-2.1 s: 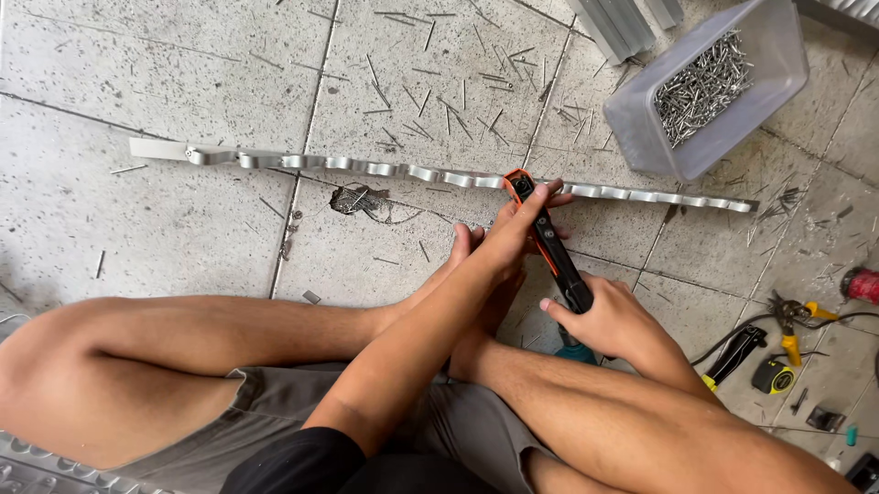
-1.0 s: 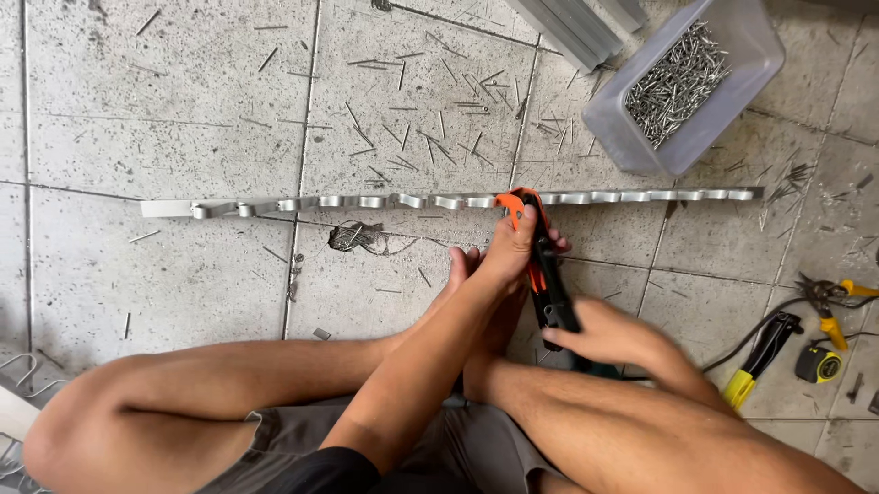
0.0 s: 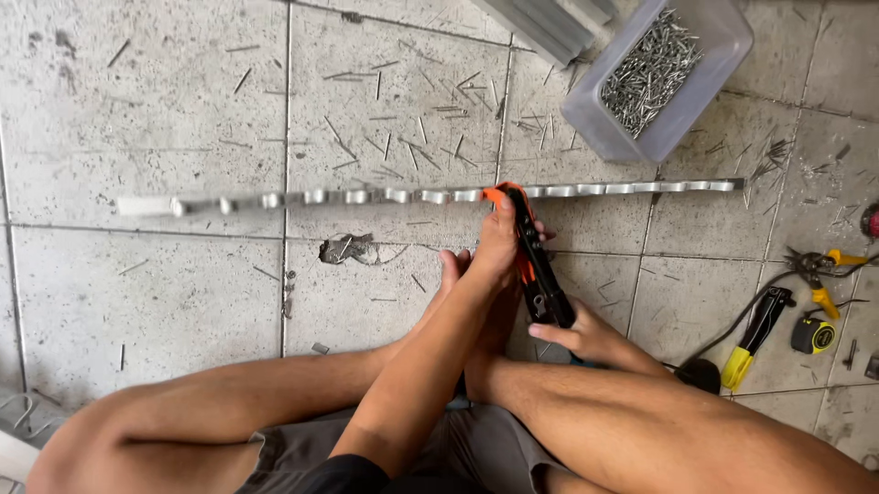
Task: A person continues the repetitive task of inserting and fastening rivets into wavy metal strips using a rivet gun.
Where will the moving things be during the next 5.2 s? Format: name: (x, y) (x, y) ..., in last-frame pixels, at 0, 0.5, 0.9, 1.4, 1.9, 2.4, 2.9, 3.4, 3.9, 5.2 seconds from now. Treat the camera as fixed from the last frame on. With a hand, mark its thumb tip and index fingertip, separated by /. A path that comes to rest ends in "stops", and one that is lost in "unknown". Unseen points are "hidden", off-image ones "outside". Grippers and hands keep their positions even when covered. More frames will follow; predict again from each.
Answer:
orange and black rivet gun: (530, 252) (524, 239) (530, 251) (534, 247) (550, 239) (519, 245) (583, 259) (557, 255) (536, 243) (519, 243)
small silver rivet: hidden hidden hidden hidden hidden (536, 118) (577, 209) (541, 199) hidden hidden
left hand: (507, 194)/(531, 217) (505, 190)/(530, 208) (508, 188)/(531, 213) (523, 207)/(542, 221) (564, 236)/(539, 201) (527, 250)/(511, 247) (561, 268)/(560, 249) (578, 319)/(522, 253) (543, 203)/(541, 226) (492, 186)/(530, 209)
right hand: (529, 323)/(548, 322) (518, 296)/(546, 306) (536, 325)/(553, 310) (526, 306)/(539, 312) (664, 216)/(656, 257) (527, 119)/(526, 121) (581, 204)/(576, 204) (589, 248)/(566, 195) (520, 327)/(530, 320) (563, 321)/(565, 319)

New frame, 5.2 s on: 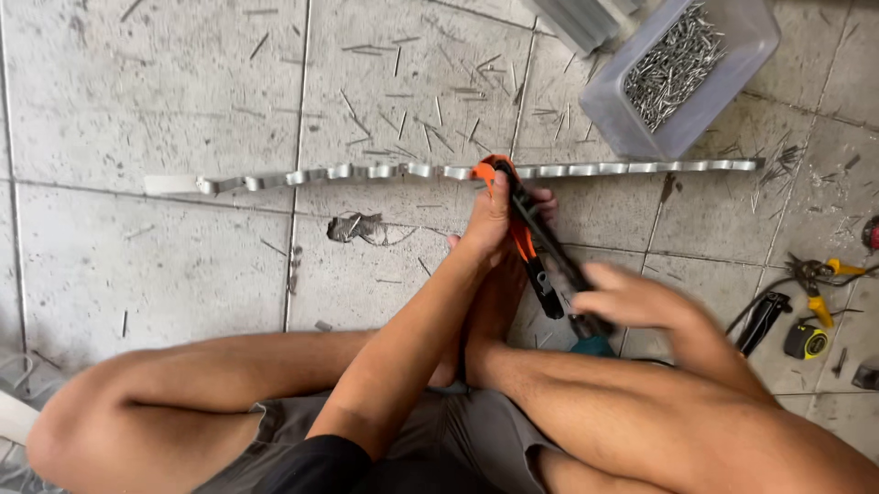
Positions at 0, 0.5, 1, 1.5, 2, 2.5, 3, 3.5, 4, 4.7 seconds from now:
orange and black rivet gun: (527, 231) (528, 227) (517, 220) (529, 229) (518, 223) (526, 228) (541, 221) (518, 235) (520, 232) (585, 267)
small silver rivet: hidden hidden hidden hidden hidden hidden hidden hidden (732, 36) (603, 200)
left hand: (505, 171)/(540, 197) (509, 174)/(532, 201) (495, 172)/(522, 198) (501, 175)/(525, 198) (494, 169)/(523, 195) (494, 169)/(525, 195) (541, 222)/(522, 201) (529, 230)/(494, 180) (521, 203)/(490, 152) (571, 304)/(551, 260)
right hand: (568, 310)/(569, 309) (557, 299)/(571, 295) (520, 265)/(539, 271) (541, 297)/(557, 299) (523, 275)/(541, 282) (527, 302)/(543, 287) (605, 293)/(619, 299) (638, 86)/(638, 71) (748, 16)/(715, 40) (602, 191)/(594, 184)

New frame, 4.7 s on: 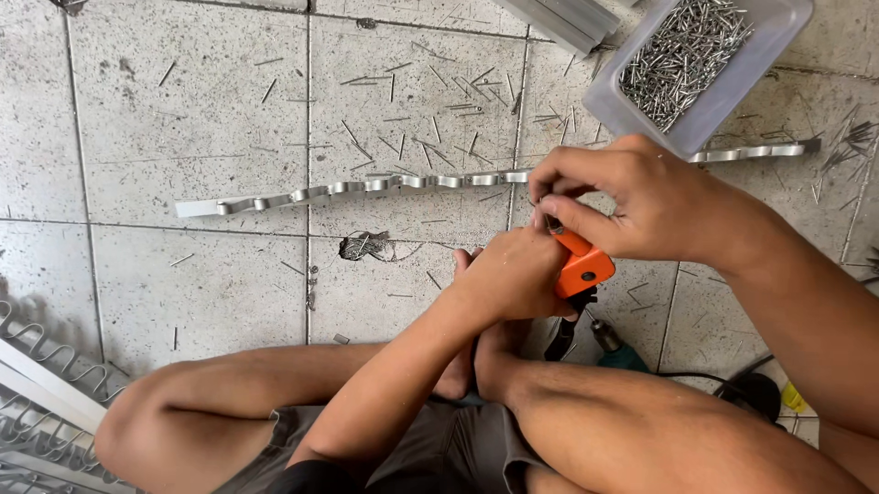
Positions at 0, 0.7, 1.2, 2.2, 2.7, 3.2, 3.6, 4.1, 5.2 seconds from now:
orange and black rivet gun: (580, 277) (578, 297) (579, 295) (538, 252) (631, 249) (609, 237) (625, 222) (630, 233) (617, 235)
wavy metal strip on flat bar: (481, 180) (481, 180) (481, 180) (481, 180) (481, 180) (463, 182) (463, 181) (463, 173) (486, 177)
small silver rivet: (548, 214) (552, 234) (555, 231) (479, 187) hidden hidden hidden hidden hidden
left hand: (567, 316)/(544, 271) (556, 334)/(548, 291) (556, 338)/(548, 291) (577, 270)/(541, 242) (557, 205)/(549, 154) (531, 173)/(533, 166) (528, 175)/(528, 170) (526, 178)/(532, 171) (615, 157)/(619, 188)
right hand: (545, 205)/(538, 199) (549, 225)/(542, 220) (552, 217)/(542, 220) (590, 264)/(551, 197) (642, 295)/(613, 285) (625, 274)/(605, 282) (650, 253)/(645, 283) (651, 258)/(631, 282) (610, 283)/(633, 303)

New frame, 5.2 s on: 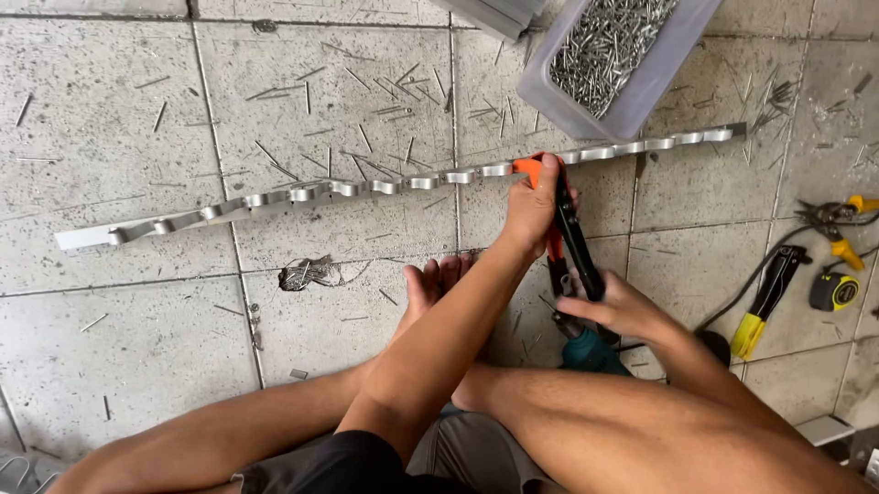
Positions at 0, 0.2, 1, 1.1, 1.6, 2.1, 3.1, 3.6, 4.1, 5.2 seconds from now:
orange and black rivet gun: (564, 231) (558, 219) (559, 229) (564, 233) (561, 224) (560, 200) (471, 268) (499, 312) (511, 316) (508, 256)
wavy metal strip on flat bar: (426, 181) (423, 181) (420, 178) (418, 186) (421, 183) (510, 172) stops
left hand: (553, 150)/(562, 179) (544, 148)/(556, 181) (541, 155)/(553, 185) (540, 154)/(553, 184) (538, 148)/(560, 181) (575, 215)/(567, 164) (509, 278)/(464, 263) (516, 351)/(492, 306) (522, 350)/(495, 318) (564, 269)/(531, 226)
right hand: (562, 282)/(586, 299) (552, 279)/(580, 289) (573, 305)/(590, 305) (595, 305)/(597, 301) (558, 276)/(578, 295) (702, 255)/(658, 262) (599, 84)/(590, 60) (566, 64)/(576, 48) unknown

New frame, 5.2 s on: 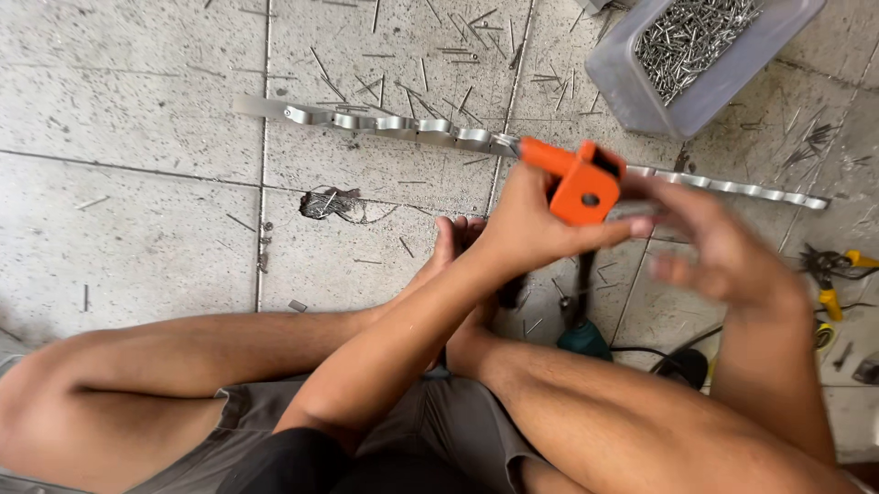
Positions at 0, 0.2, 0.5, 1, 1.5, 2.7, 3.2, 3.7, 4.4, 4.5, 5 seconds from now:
orange and black rivet gun: (585, 213) (616, 219) (590, 230) (563, 221) (581, 212) (574, 235) (565, 216) (568, 218) (573, 219) (571, 221) (593, 204)
wavy metal strip on flat bar: (529, 151) (529, 151) (529, 151) (526, 144) (526, 147) (531, 166) (520, 159) (526, 160) (527, 156) (526, 160) (548, 150)
small silver rivet: (503, 140) (539, 133) hidden hidden hidden hidden hidden hidden hidden hidden hidden
left hand: (647, 233)/(616, 186) (651, 199)/(609, 209) (561, 203)/(551, 187) (529, 214)/(504, 153) (531, 207)/(510, 161) (568, 163)/(571, 191) (570, 154)/(574, 187) (568, 156)/(573, 190) (566, 152)/(573, 186) (565, 153)/(573, 187) (623, 185)/(597, 171)
right hand: (611, 283)/(596, 192) (604, 339)/(586, 263) (562, 289)/(558, 272) (572, 258)/(553, 274) (580, 248)/(585, 280) (580, 285)/(593, 264) (550, 270)/(572, 279) (547, 271)/(573, 291) (568, 287)/(579, 277) (553, 287)/(573, 291) (594, 263)/(602, 278)

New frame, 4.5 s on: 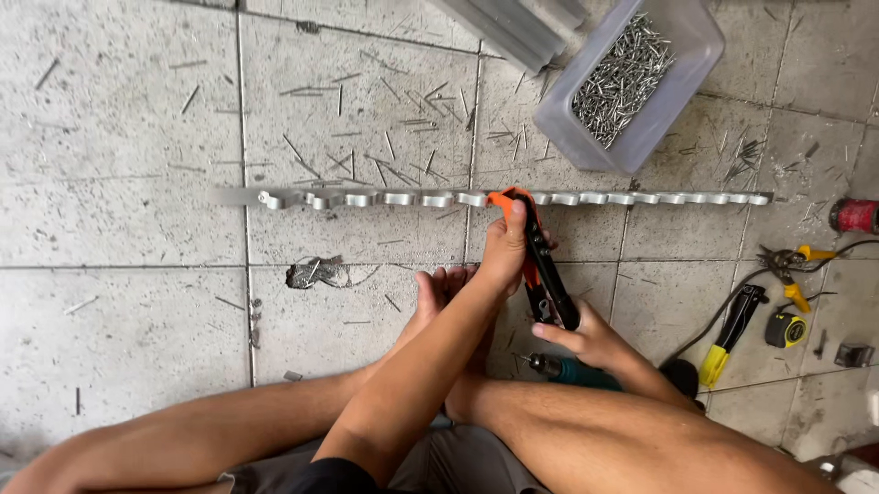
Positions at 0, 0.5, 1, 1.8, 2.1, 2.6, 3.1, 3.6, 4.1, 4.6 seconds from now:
orange and black rivet gun: (538, 258) (554, 242) (487, 237) (482, 238) (549, 271) (552, 284) (547, 240) (519, 256) (526, 254) (551, 232)
wavy metal strip on flat bar: (492, 199) (510, 188) stops
small silver rivet: hidden hidden hidden hidden (520, 192) (501, 242) (469, 166) hidden hidden hidden
left hand: (522, 198)/(535, 225) (576, 223)/(552, 212) (500, 228)/(468, 198) (496, 224)/(467, 200) (561, 315)/(543, 256) (541, 313)/(529, 268) (558, 209)/(530, 228) (520, 239)/(494, 230) (466, 236)/(454, 216) (450, 247)/(452, 213)
right hand: (533, 321)/(552, 322) (564, 295)/(575, 308) (598, 97)/(599, 87) (635, 103)/(633, 102) (537, 182)/(530, 142) (510, 256)/(478, 229) (554, 352)/(534, 293) (528, 326)/(535, 320) (539, 313)/(539, 302) (573, 290)/(594, 257)

